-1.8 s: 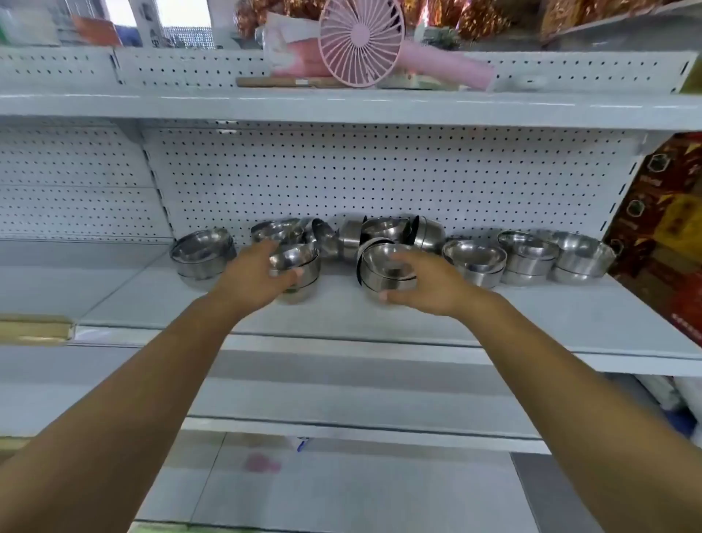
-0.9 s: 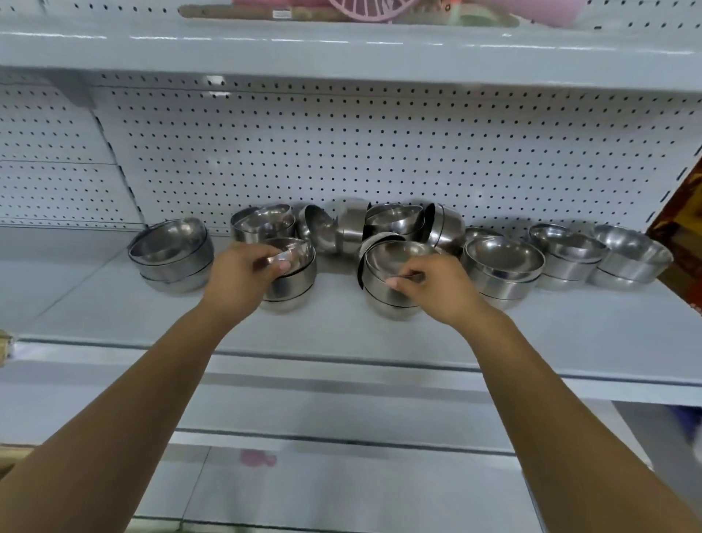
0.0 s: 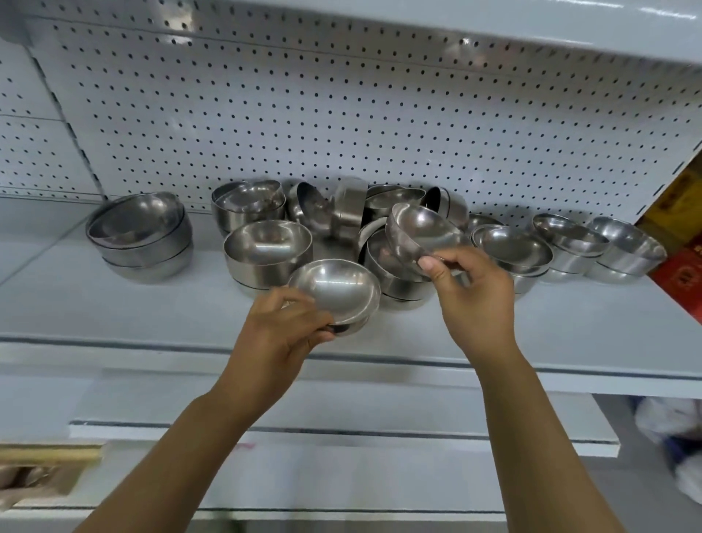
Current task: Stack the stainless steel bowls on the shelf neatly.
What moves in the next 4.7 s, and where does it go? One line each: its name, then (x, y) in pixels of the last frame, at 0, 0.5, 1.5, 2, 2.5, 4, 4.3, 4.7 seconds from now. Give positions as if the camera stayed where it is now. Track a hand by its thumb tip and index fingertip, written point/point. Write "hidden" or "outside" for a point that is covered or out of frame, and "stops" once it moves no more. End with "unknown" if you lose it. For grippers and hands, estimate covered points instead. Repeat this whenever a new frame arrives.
small stainless steel bowl: (333, 295) (319, 317) (325, 348) (326, 341) (324, 335) (327, 339) stops
small stainless steel bowl: (424, 235) (374, 268) (328, 307) (331, 304) (326, 298) (333, 322) (322, 330) (324, 332)
small stainless steel bowl: (370, 234) (370, 234) (370, 234) (370, 234) (373, 233) (317, 280) (320, 285) (324, 287)
left hand: (326, 327)/(330, 328) (315, 349)/(324, 332) (307, 338)/(292, 297) (339, 350)/(299, 279) (329, 341)/(302, 274) (317, 342)/(302, 282) stops
right hand: (424, 261)/(424, 260) (376, 305)/(381, 304) (342, 343)/(355, 310) (372, 247)/(396, 227) (346, 237)/(391, 222) (305, 315)/(292, 247) (318, 320)/(302, 242) (319, 323)/(312, 247)

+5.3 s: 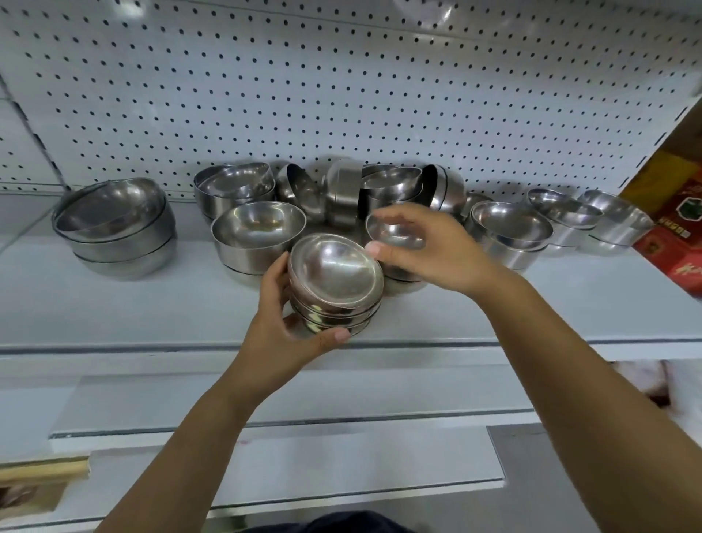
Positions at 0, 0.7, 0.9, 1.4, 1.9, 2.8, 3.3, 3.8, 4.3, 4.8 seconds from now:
small stainless steel bowl: (333, 327) (416, 361) (447, 356) (488, 346) (508, 338) (508, 339) (524, 340) (559, 337) (559, 337) (551, 338)
small stainless steel bowl: (335, 316) (419, 353) (450, 347) (488, 336) (506, 327) (505, 330) (523, 330) (558, 329) (558, 329) (550, 330)
small stainless steel bowl: (336, 275) (426, 308) (458, 303) (488, 292) (499, 286) (499, 319) (518, 320) (555, 319) (555, 319) (548, 320)
small stainless steel bowl: (511, 224) (511, 224) (511, 224) (516, 222) (514, 229) (496, 277) (503, 277) (536, 276) (537, 276) (532, 276)
small stainless steel bowl: (564, 209) (564, 209) (564, 209) (564, 209) (564, 209) (564, 209) (564, 209) (564, 209) (555, 207) (585, 189)
left hand: (351, 335)/(302, 254) (444, 371)/(390, 282) (474, 366)/(422, 279) (507, 351)/(449, 281) (528, 339)/(463, 279) (517, 332)/(460, 284) (532, 323)/(472, 273) (564, 318)/(506, 265) (566, 321)/(511, 264) (549, 320)/(508, 267)
right hand: (368, 250)/(371, 216) (507, 245)/(516, 227) (519, 248)/(527, 232) (520, 251)/(516, 247) (531, 232)/(532, 239) (541, 301)/(540, 296) (546, 306)/(539, 285) (591, 233)/(589, 218) (565, 218)/(564, 216) (607, 208)/(613, 199)

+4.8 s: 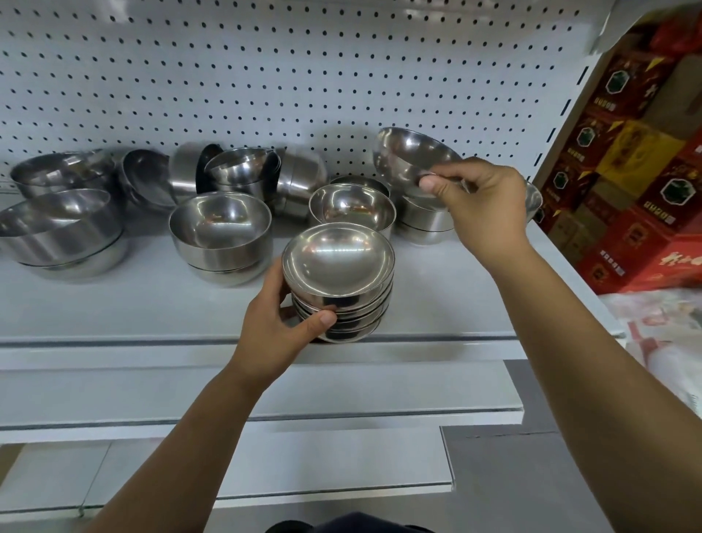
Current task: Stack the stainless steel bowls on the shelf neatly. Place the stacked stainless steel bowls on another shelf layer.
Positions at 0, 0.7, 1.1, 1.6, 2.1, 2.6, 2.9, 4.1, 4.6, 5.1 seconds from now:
small stainless steel bowl: (344, 334) (342, 334) (342, 335) (338, 334) (319, 330) (336, 370) (430, 431) outside outside outside
small stainless steel bowl: (344, 324) (342, 325) (341, 326) (338, 323) (319, 320) (338, 360) (437, 423) outside outside outside
small stainless steel bowl: (342, 313) (340, 314) (341, 315) (337, 312) (318, 309) (340, 349) (445, 414) outside outside outside
small stainless steel bowl: (338, 264) (337, 300) (339, 299) (337, 296) (325, 294) (358, 335) (462, 400) outside outside outside
small stainless steel bowl: (416, 163) (335, 250) (337, 248) (338, 246) (340, 247) (400, 284) (517, 350) outside outside outside
left hand: (335, 313)/(308, 253) (336, 307)/(307, 256) (333, 306)/(304, 254) (324, 300)/(296, 239) (302, 287)/(296, 210) (337, 316)/(369, 230) (451, 384)/(486, 282) outside outside outside
right hand: (426, 183)/(427, 171) (363, 280)/(362, 278) (369, 288)/(378, 228) (340, 349)/(374, 267) (331, 349)/(370, 286) (355, 393)/(433, 340) (443, 466)/(541, 418) outside outside outside

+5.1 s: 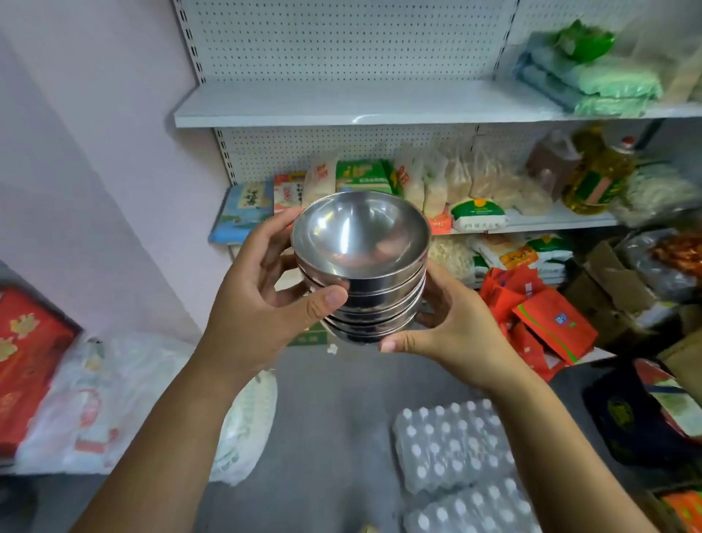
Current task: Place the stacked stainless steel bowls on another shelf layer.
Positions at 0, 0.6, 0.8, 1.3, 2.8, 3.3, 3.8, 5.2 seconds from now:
small stainless steel bowl: (366, 335) (284, 168) (255, 128) (243, 88) (220, 79) (213, 74) (214, 73) hidden
small stainless steel bowl: (366, 325) (283, 159) (253, 120) (241, 82) (219, 74) (211, 69) (212, 68) hidden
small stainless steel bowl: (365, 314) (281, 150) (251, 111) (239, 74) (217, 68) (209, 63) (211, 62) hidden
small stainless steel bowl: (363, 299) (279, 140) (249, 102) (238, 66) (215, 63) (208, 57) (209, 56) hidden
small stainless steel bowl: (361, 240) (273, 103) (244, 68) (232, 39) (210, 46) (203, 42) (203, 41) hidden
left hand: (340, 297)/(304, 213) (266, 142)/(247, 108) (239, 102)/(224, 70) (229, 66)/(216, 49) (207, 92)/(197, 100) (207, 94)/(198, 101) (206, 93)/(195, 97) (197, 306)/(168, 332)
right hand: (383, 347)/(399, 258) (301, 190)/(310, 146) (272, 155)/(283, 116) (253, 110)/(259, 81) (219, 86)/(236, 71) (210, 80)/(226, 70) (220, 87)/(235, 73) (200, 266)/(168, 261)

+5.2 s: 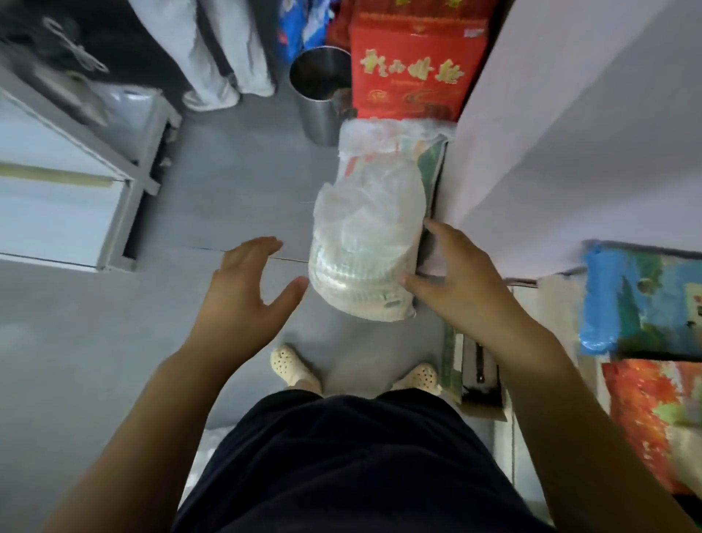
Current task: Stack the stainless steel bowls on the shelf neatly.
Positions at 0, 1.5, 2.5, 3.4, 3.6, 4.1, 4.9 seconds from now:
left hand: (305, 279)/(281, 243) outside outside outside outside outside outside
right hand: (397, 271)/(424, 215) outside outside outside outside outside outside

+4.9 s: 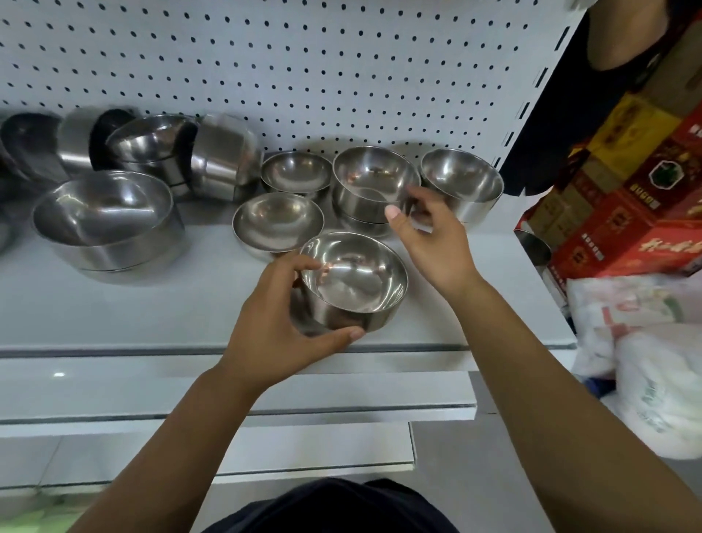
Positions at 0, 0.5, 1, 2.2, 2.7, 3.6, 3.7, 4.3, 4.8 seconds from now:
large straight-sided steel bowl: (352, 279) (353, 280) (355, 287) (368, 317) (373, 317) (369, 320) (369, 321) (363, 317) (353, 319)
large straight-sided steel bowl: (374, 184) (370, 178) (360, 213) (361, 260) (363, 259) (362, 300) stops
large straight-sided steel bowl: (461, 185) (461, 185) (461, 185) (458, 183) (459, 169) (371, 231) stops
left hand: (359, 341)/(324, 269) (365, 344)/(318, 247) (362, 339)/(317, 238) (373, 320)/(327, 242) (380, 318)/(324, 241) (372, 314)/(322, 241) (372, 313)/(322, 242) (357, 272)/(308, 193) (347, 249)/(320, 179)
right hand: (390, 210)/(402, 190) (377, 203)/(390, 197) (401, 246)/(408, 222) (453, 217)/(466, 199) (466, 195)/(475, 194) (414, 271)/(421, 255) (415, 272)/(417, 250) (424, 271)/(440, 210) (359, 327)/(419, 247)

